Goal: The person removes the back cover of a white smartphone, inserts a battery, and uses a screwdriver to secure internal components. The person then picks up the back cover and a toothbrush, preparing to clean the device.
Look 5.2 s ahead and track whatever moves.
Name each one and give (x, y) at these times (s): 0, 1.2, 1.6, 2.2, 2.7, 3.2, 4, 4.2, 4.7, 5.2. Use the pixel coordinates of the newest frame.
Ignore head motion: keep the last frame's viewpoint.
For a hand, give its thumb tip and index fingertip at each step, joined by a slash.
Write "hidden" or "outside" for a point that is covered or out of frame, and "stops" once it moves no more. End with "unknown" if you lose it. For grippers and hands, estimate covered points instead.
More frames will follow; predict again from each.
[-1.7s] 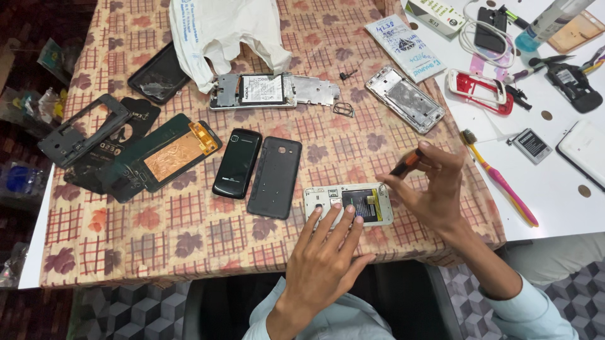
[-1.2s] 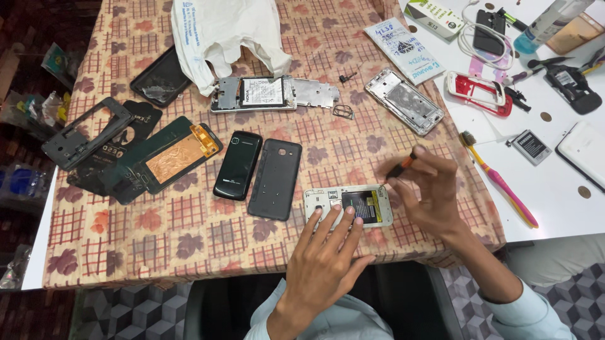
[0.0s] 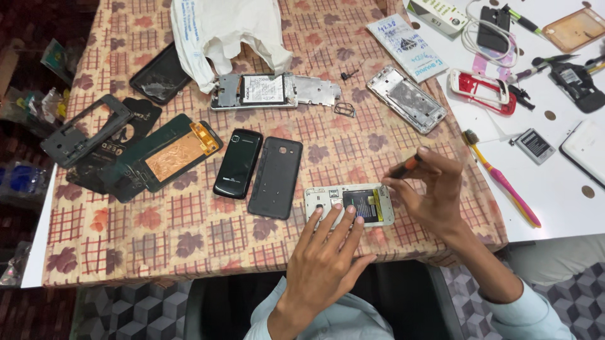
orange and black precision screwdriver: (403, 169) (287, 153) (313, 145) (383, 181) (388, 183) (387, 187) (396, 198) (396, 200) (397, 203) (404, 212)
left hand: (371, 259)/(359, 221) (369, 258)/(355, 225) (374, 263)/(357, 221) (330, 234)/(328, 214) (338, 235)/(341, 221) (340, 237)/(340, 224) (337, 237)/(339, 228) (339, 238)/(339, 229) (339, 238)/(341, 229) (342, 240)/(343, 232)
right hand: (388, 181)/(417, 150) (284, 168)/(295, 129) (305, 159)/(329, 117) (373, 192)/(415, 143) (377, 195)/(419, 149) (374, 198)/(418, 155) (380, 206)/(435, 166) (381, 208)/(436, 171) (380, 211)/(436, 177) (377, 224)/(442, 189)

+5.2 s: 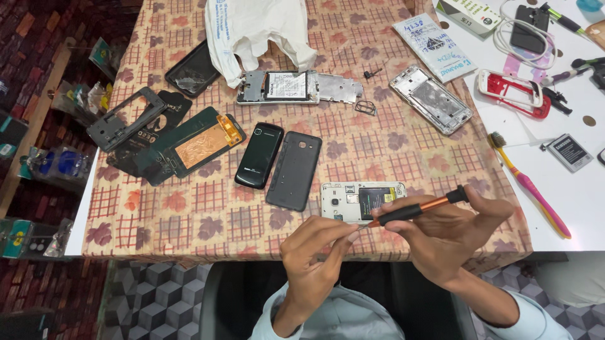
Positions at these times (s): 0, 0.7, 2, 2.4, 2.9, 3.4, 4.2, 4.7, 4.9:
orange and black precision screwdriver: (415, 210) (424, 220) (423, 227) (439, 218) (442, 221) (442, 221) (448, 225) (437, 247) (435, 250)
left hand: (353, 234)/(353, 226) (354, 244)/(349, 235) (356, 244)/(351, 239) (353, 238)/(348, 229) (358, 237)/(353, 230) (359, 242)/(352, 239) (352, 239)/(348, 235) (354, 248)/(344, 234) (357, 252)/(344, 234)
right hand: (388, 220)/(454, 188) (400, 223)/(474, 200) (393, 239)/(409, 219) (413, 221)/(491, 199) (417, 224)/(464, 209) (421, 221)/(496, 201) (434, 223)/(499, 216) (425, 238)/(499, 236) (421, 242)/(494, 244)

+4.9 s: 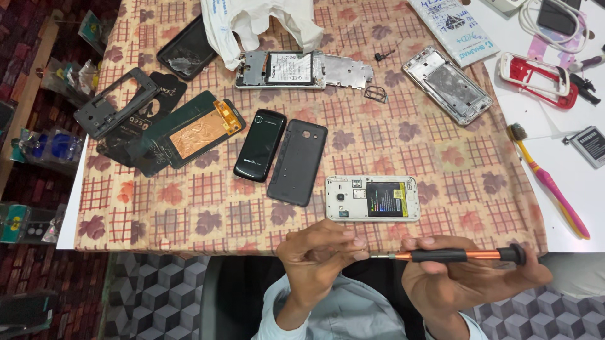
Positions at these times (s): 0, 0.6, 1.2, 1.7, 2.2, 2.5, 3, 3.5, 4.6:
orange and black precision screwdriver: (447, 255) (440, 253) (441, 251) (438, 246) (473, 211) (463, 212) (451, 218) (438, 206) (440, 208)
left hand: (364, 254)/(351, 235) (363, 252)/(351, 240) (368, 252)/(357, 243) (373, 255)/(360, 236) (379, 236)/(373, 209) (374, 234)/(372, 209) (375, 234)/(372, 209) (375, 232)/(371, 209) (370, 232)/(369, 210)
right hand: (433, 247)/(513, 250) (435, 247)/(516, 247) (429, 244)/(514, 246) (429, 240)/(507, 243) (462, 216)/(531, 207) (447, 218)/(511, 212) (432, 226)/(473, 210) (418, 219)/(454, 200) (420, 219)/(463, 210)

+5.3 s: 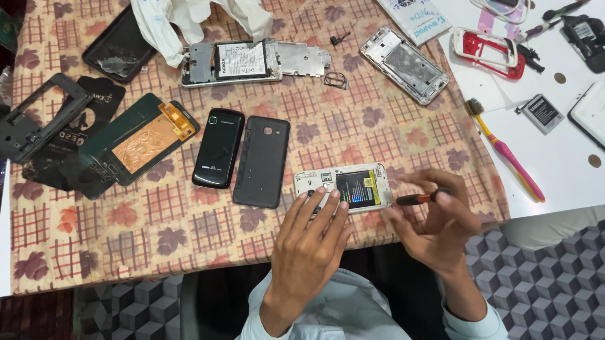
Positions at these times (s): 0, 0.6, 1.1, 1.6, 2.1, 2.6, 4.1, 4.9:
orange and black precision screwdriver: (416, 199) (415, 205) (417, 196) (414, 205) (422, 197) (490, 176) (297, 134) (386, 188)
left hand: (349, 228)/(345, 207) (350, 228)/(345, 205) (350, 227)/(345, 206) (349, 227)/(344, 206) (350, 227)/(345, 205) (351, 230)/(345, 206) (346, 247)/(340, 230) (339, 247)/(345, 234)
right hand: (391, 214)/(434, 198) (385, 205)/(442, 196) (401, 209)/(441, 192) (387, 208)/(436, 207) (397, 208)/(449, 195) (471, 183)/(542, 153) (287, 154)/(313, 99) (381, 202)/(418, 142)

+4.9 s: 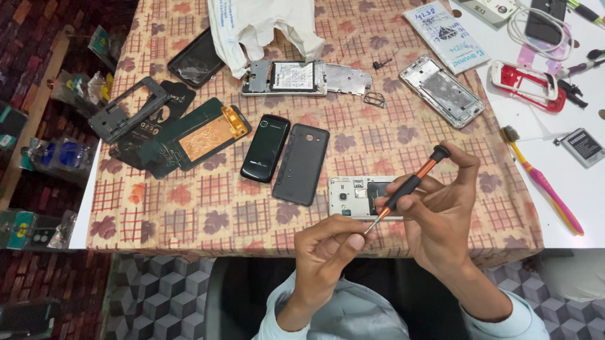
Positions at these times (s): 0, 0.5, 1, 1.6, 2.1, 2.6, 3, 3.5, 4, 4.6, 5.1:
orange and black precision screwdriver: (407, 187) (412, 192) (430, 220) (431, 223) (432, 226) (464, 200) (447, 156) (411, 154) (401, 159) (395, 165) (384, 163)
left hand: (359, 238)/(366, 227) (358, 232)/(361, 225) (357, 231)/(359, 228) (358, 232)/(359, 228) (360, 234)/(361, 227) (364, 235)/(360, 215) (383, 242)/(377, 217) (382, 240)/(374, 221) stops
right hand: (401, 197)/(440, 149) (404, 202)/(453, 160) (403, 227)/(415, 211) (404, 231)/(420, 212) (404, 230)/(421, 215) (438, 204)/(520, 191) (432, 163)/(484, 137) (400, 165)/(436, 133) (395, 172)/(425, 141) (387, 177)/(410, 152) (378, 184)/(394, 153)

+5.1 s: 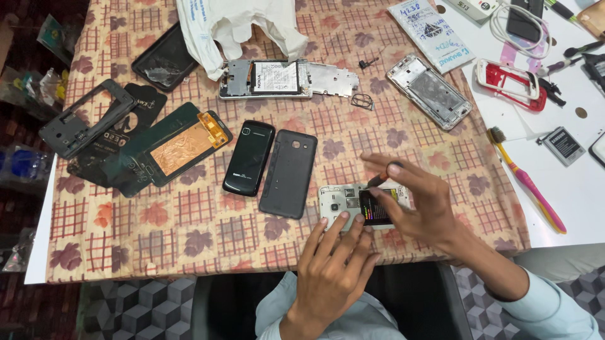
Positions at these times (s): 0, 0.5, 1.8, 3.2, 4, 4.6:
orange and black precision screwdriver: (380, 178) (382, 171) (375, 173) (386, 163) (312, 145) (290, 148)
right hand: (373, 198)/(392, 171) (368, 188)/(390, 154) (361, 189)/(385, 152) (373, 175)/(409, 136) (306, 159)/(324, 115) (288, 156)/(300, 113)

